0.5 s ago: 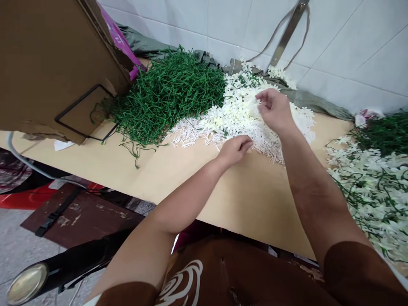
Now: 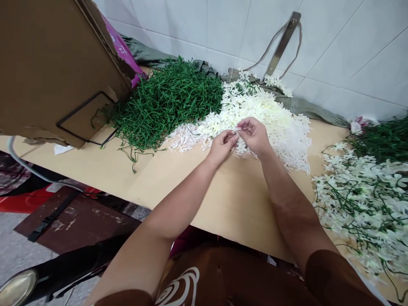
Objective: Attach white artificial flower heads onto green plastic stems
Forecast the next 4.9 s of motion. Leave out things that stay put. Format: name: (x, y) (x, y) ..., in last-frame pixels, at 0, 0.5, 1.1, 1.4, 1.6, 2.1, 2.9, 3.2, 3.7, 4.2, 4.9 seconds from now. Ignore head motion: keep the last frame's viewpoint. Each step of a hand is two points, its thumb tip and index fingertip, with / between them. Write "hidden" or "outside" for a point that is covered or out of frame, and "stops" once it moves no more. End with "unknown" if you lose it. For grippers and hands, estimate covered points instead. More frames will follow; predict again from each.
left hand: (239, 136)/(236, 137) (233, 131)/(229, 138) (220, 127)/(217, 126) (222, 128)/(217, 128) (225, 127)/(217, 128) (232, 134)/(231, 134) (225, 135)/(228, 128) (231, 133)/(229, 135) (232, 132)/(231, 133) (227, 128)/(224, 130) (227, 128)/(227, 131)
right hand: (239, 132)/(240, 126) (236, 133)/(238, 128) (234, 142)/(230, 140) (237, 141)/(235, 142) (238, 138)/(236, 139) (236, 134)/(233, 133) (237, 132)/(237, 133) (234, 134)/(234, 135) (233, 134)/(234, 135) (261, 117)/(262, 115) (229, 136)/(230, 138)

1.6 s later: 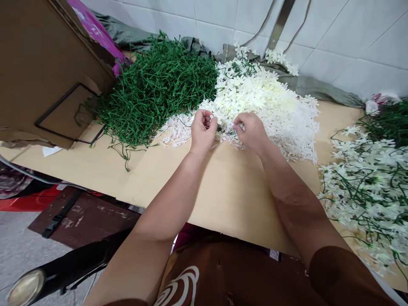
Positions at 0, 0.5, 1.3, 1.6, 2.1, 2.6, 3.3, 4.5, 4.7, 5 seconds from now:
left hand: (220, 115)/(212, 117) (229, 124)/(227, 123) (221, 125)/(224, 117) (227, 123)/(225, 125) (229, 121)/(227, 122) (222, 117)/(219, 119) (222, 116)/(222, 120) (224, 121)/(219, 122) (226, 120)/(222, 125) (232, 121)/(225, 129)
right hand: (235, 127)/(233, 128) (233, 123)/(230, 122) (234, 121)/(234, 122) (230, 123)/(231, 124) (230, 123)/(231, 125) (261, 101)/(262, 99) (224, 126)/(226, 128) (228, 122)/(230, 124) stops

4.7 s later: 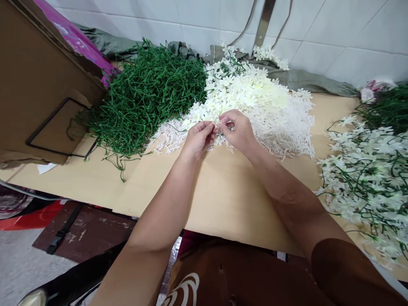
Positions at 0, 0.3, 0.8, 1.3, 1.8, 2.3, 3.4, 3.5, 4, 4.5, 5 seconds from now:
white flower head: (217, 126) (219, 122) (217, 127) (218, 125) (216, 122) (219, 124) (202, 147) (204, 142) (212, 135) (213, 125) (209, 131)
forked green plastic stem: hidden hidden hidden hidden hidden hidden hidden hidden (174, 97) (200, 125) (200, 131)
forked green plastic stem: hidden hidden hidden hidden hidden hidden hidden hidden hidden (211, 108) (206, 116)
left hand: (218, 122)/(214, 127) (223, 123)/(217, 131) (217, 130)/(215, 139) (214, 123)/(214, 123) (214, 122)/(210, 125) (203, 121)/(204, 122) (169, 56)/(164, 59) (160, 45)/(155, 50) (155, 47)/(164, 63) (198, 86)/(193, 93) (190, 99)/(185, 105)
right hand: (220, 124)/(221, 126) (220, 126)/(221, 127) (220, 128)/(222, 130) (213, 125)/(223, 125) (210, 126)/(218, 119) (211, 123)/(221, 123) (198, 156)/(204, 150) (200, 151)/(207, 146) (210, 135)/(214, 134) (213, 127)/(217, 127) (208, 133)/(213, 131)

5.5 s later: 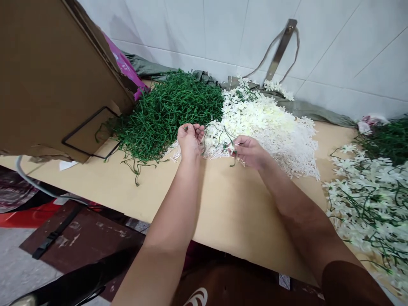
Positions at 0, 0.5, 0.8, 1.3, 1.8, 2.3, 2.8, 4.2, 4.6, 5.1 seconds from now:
white flower head: (231, 148) (256, 104) (266, 124) (249, 143) (246, 144) (248, 143) (246, 142) (245, 151) (243, 151) (245, 145)
forked green plastic stem: (229, 146) (226, 151) (224, 153) (240, 148) (237, 151) (225, 145) (239, 152) (239, 158) (238, 160) (240, 154)
forked green plastic stem: (218, 134) (245, 108) (250, 112) stops
left hand: (191, 123)/(189, 126) (227, 130)/(221, 134) (234, 135)/(228, 139) (246, 144)/(240, 140) (248, 149)/(241, 146) (225, 130)/(223, 131) (245, 138)/(239, 149) (251, 144)/(236, 153) (252, 145)/(238, 154) (245, 138)/(236, 149)
right hand: (234, 148)/(237, 146) (250, 105)/(257, 106) (260, 121)/(268, 123) (247, 142)/(252, 142) (244, 144)/(249, 144) (245, 143)/(249, 140) (246, 142)/(248, 141) (241, 153)/(247, 150) (238, 152)/(246, 151) (244, 145)/(244, 143)

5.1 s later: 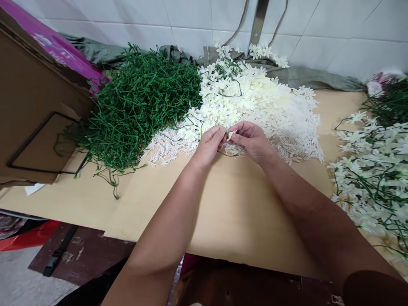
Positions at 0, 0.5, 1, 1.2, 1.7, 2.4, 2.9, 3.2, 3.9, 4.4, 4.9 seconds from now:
forked green plastic stem: (226, 146) (223, 145) (223, 145) (223, 146) (218, 144) (219, 148) (219, 150) (218, 150) (223, 150) (227, 150) (227, 150)
left hand: (230, 125)/(222, 141) (229, 128)/(223, 136) (232, 134)/(224, 136) (229, 135)/(224, 137) (227, 133)/(219, 133) (225, 135)/(222, 135) (232, 128)/(221, 141) stops
right hand: (228, 136)/(230, 132) (231, 135)/(234, 132) (226, 134)/(230, 135) (224, 134)/(230, 135) (228, 138)/(228, 132) (226, 138)/(234, 136) (225, 138)/(233, 136) (224, 138)/(232, 135) (225, 143)/(234, 140) stops

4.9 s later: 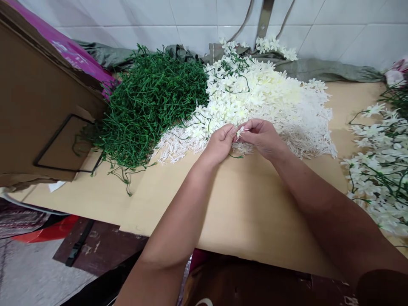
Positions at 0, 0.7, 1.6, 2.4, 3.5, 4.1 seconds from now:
white flower head: (240, 132) (262, 123) (263, 188) stops
forked green plastic stem: (235, 147) (241, 124) (243, 176) stops
white flower head: hidden hidden hidden (223, 121) (232, 131) (233, 130)
left hand: (242, 125)/(232, 141) (247, 133)/(242, 125) (222, 127)/(223, 126) (229, 118)/(224, 119) (241, 129)/(234, 128) (236, 128)/(231, 124)
right hand: (234, 138)/(243, 134) (253, 120)/(266, 118) (250, 136)/(242, 138) (246, 119)/(247, 120) (236, 128)/(237, 134) (232, 131)/(238, 131)

